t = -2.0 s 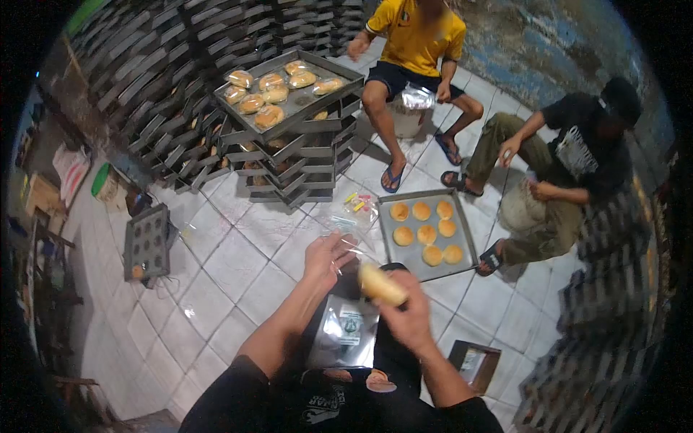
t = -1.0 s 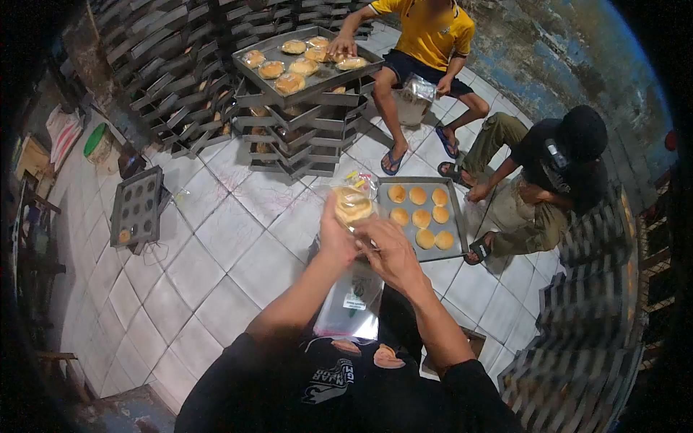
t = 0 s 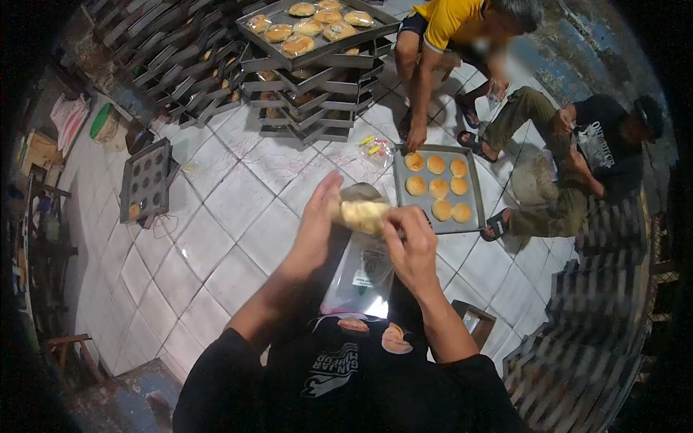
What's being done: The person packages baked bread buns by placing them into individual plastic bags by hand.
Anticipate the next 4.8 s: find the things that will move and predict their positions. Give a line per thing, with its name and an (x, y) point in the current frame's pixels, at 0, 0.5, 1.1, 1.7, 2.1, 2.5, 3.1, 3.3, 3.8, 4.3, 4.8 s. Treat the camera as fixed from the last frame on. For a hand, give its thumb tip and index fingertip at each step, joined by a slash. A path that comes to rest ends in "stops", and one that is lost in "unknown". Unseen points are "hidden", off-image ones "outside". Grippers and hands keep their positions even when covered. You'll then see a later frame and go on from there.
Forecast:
round golden bun: (363, 216) (372, 216) (357, 217) (417, 215) stops
round golden bun: (415, 186) (415, 186) (415, 186) (415, 186) (415, 186) (415, 186) (409, 185) (407, 180) (433, 188) (367, 208) (359, 166)
clear printed plastic bag: (363, 216) (372, 211) (358, 217) (417, 215) stops
clear printed plastic bag: hidden hidden hidden hidden (339, 272) (306, 193) (225, 209) (248, 225) (336, 187) (368, 174) (364, 165)
left hand: (332, 183)/(351, 178) (357, 169)/(364, 182) (333, 205)/(335, 216) (356, 251)/(364, 224) (366, 275)/(369, 265) (359, 177)/(361, 187) (337, 176)/(328, 178) (347, 169)/(345, 176) (355, 160)/(359, 168) (357, 179)/(379, 183) (354, 165)/(363, 154)
right hand: (383, 230)/(390, 211) (394, 192)/(389, 194) (388, 220)/(393, 237) (428, 243)/(437, 229) (422, 282)/(425, 265) (424, 281)/(426, 282) (410, 180)/(415, 190) (404, 179)/(409, 181) (439, 190)/(441, 176) (374, 236)/(375, 209) (373, 206)/(370, 184)

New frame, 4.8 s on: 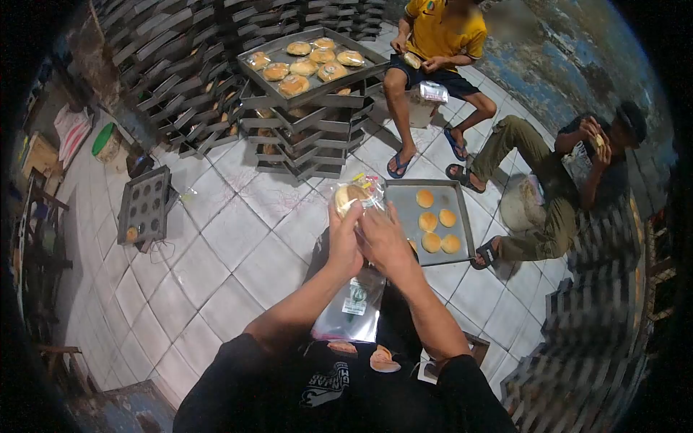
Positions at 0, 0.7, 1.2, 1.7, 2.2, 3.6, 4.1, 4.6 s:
round golden bun: (350, 201) (347, 242) (358, 234) (377, 259) (404, 222) stops
round golden bun: (450, 244) (450, 244) (450, 244) (450, 244) (450, 244) (450, 243) (448, 243) (468, 240)
clear printed plastic bag: (355, 200) (349, 241) (358, 223) (377, 260) (404, 222) stops
clear printed plastic bag: hidden hidden hidden hidden hidden (340, 198) (331, 196) (370, 181)
left hand: (342, 200)/(351, 190) (319, 213)/(342, 211) (321, 200)/(327, 211) (353, 236)/(358, 235) (342, 295)/(361, 274) (325, 211)/(321, 217) (320, 209)/(314, 216) (340, 206)/(344, 211)
right hand: (360, 237)/(357, 217) (360, 253)/(366, 238) (386, 202)/(387, 219) (385, 253)/(387, 243) (384, 289)/(387, 267) (452, 242)/(458, 243) (444, 238)/(455, 243) (469, 253)/(470, 246)

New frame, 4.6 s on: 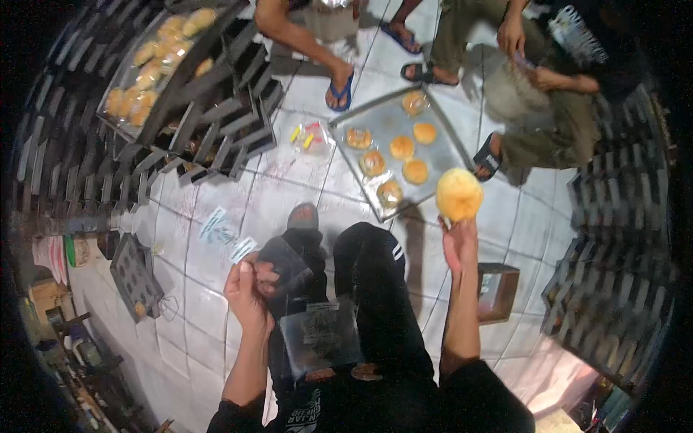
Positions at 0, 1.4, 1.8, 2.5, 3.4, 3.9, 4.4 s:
round golden bun: (458, 195) (288, 234) (289, 190) (323, 227) (381, 190) (441, 161) (441, 161)
clear printed plastic bag: (236, 245) (300, 204) (300, 181) (326, 209) (382, 188) (441, 161) (441, 161)
clear printed plastic bag: hidden hidden hidden hidden hidden (329, 363) (242, 283)
stack of clear plastic bags: (322, 338) (322, 338) (322, 338) (322, 338) (322, 338) (329, 353) (324, 343)
left hand: (242, 261)/(255, 256) (221, 333)/(231, 304) (197, 285)/(232, 257) (216, 317)/(243, 302) (277, 311)/(271, 290) (313, 363)/(316, 356) (244, 288)/(260, 292)
right hand: (464, 217)/(464, 196) (269, 360)/(236, 337) (263, 370)/(258, 363) (275, 311)/(284, 303) (366, 284)/(384, 252) (363, 374)/(361, 350) (426, 257)/(423, 256)

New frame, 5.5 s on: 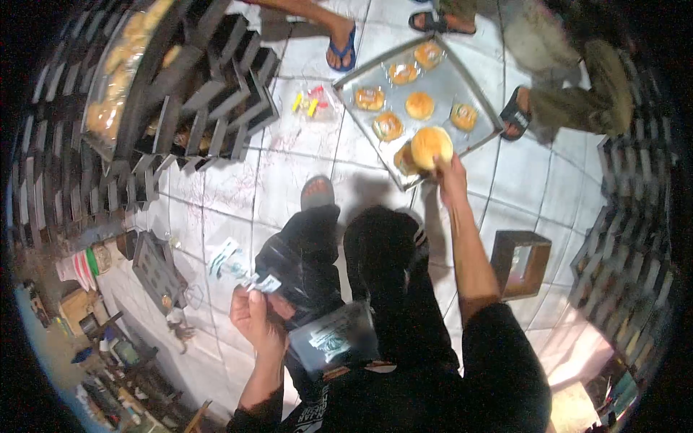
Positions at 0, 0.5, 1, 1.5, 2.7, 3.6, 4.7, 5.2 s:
round golden bun: (431, 147) (406, 187) (308, 279) (281, 226) (250, 224) (316, 218) (448, 151) (448, 151)
clear printed plastic bag: (247, 276) (308, 148) (314, 145) (306, 156) (270, 201) (318, 199) (448, 151) (448, 151)
stack of clear plastic bags: (334, 340) (334, 340) (334, 340) (334, 340) (334, 340) (334, 340) (343, 351) (348, 346)
left hand: (253, 291)/(257, 286) (227, 266)/(241, 262) (232, 322)/(260, 319) (227, 331)/(236, 279) (187, 315)/(204, 290) (193, 325)/(210, 322) (322, 373)/(314, 348) (309, 373)/(314, 354)
right hand: (434, 157)/(438, 151) (406, 326)/(383, 233) (298, 385)/(269, 404) (277, 362)/(232, 344) (298, 431)/(302, 421) (252, 323)/(287, 332) (423, 320)/(429, 293) (355, 367)/(359, 332)

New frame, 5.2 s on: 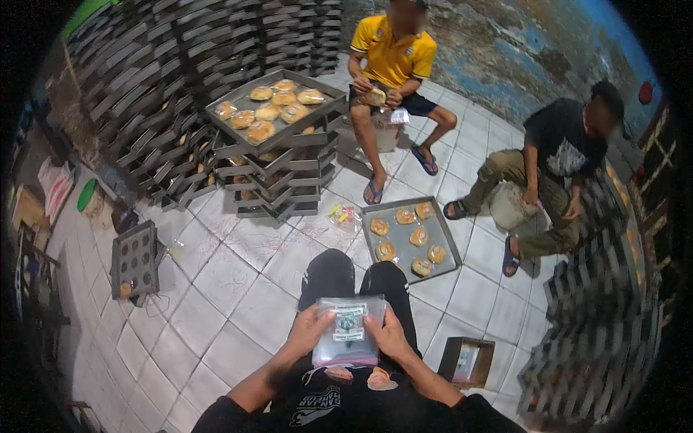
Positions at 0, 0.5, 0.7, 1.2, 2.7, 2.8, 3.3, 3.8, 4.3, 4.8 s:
left hand: (333, 315)/(338, 307) (333, 313)/(335, 302) (336, 315)/(335, 307) (350, 306)/(347, 300) (355, 303)/(351, 294) stops
right hand: (365, 319)/(369, 304) (363, 324)/(366, 314) (364, 327)/(368, 317) (392, 297)/(405, 281) (403, 298)/(415, 284) (404, 298)/(415, 284) (398, 297)/(411, 282) (398, 295)/(410, 282) stops

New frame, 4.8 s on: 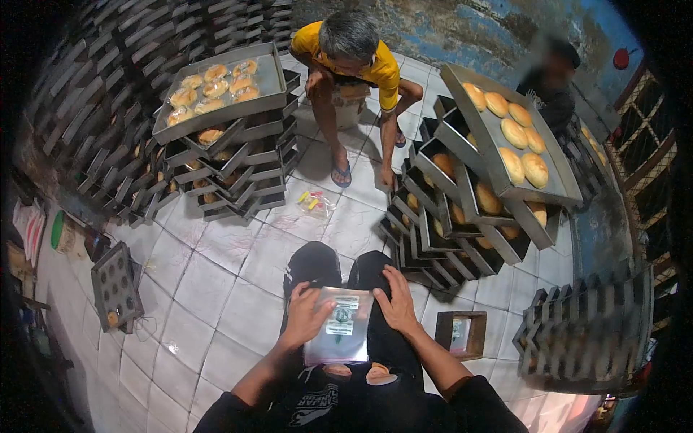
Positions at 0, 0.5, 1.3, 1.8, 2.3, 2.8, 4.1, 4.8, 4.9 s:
round golden bun: (510, 166) (510, 166) (510, 166) (510, 166) (510, 166) (510, 166) (488, 165) (384, 291) (400, 282)
clear printed plastic bag: hidden hidden hidden hidden hidden hidden (357, 292) (354, 243) (374, 242)
stack of clear plastic bags: (339, 326) (341, 326) (349, 339) (350, 349) (345, 345) (346, 344) (360, 342) stops
left hand: (333, 304)/(326, 297) (333, 305)/(329, 297) (338, 326)/(323, 292) (341, 333)/(344, 323) (333, 322)/(334, 314) (332, 325)/(323, 301) (344, 299)/(349, 306) (358, 237)/(363, 238) (370, 243)/(381, 246)
right hand: (376, 292)/(386, 272) (378, 292)/(388, 272) (358, 331)/(366, 314) (392, 330)/(377, 315) (389, 328)/(383, 317) (375, 342)/(376, 331) (479, 156)/(492, 157) (394, 307)/(397, 295) (406, 299)/(411, 286)

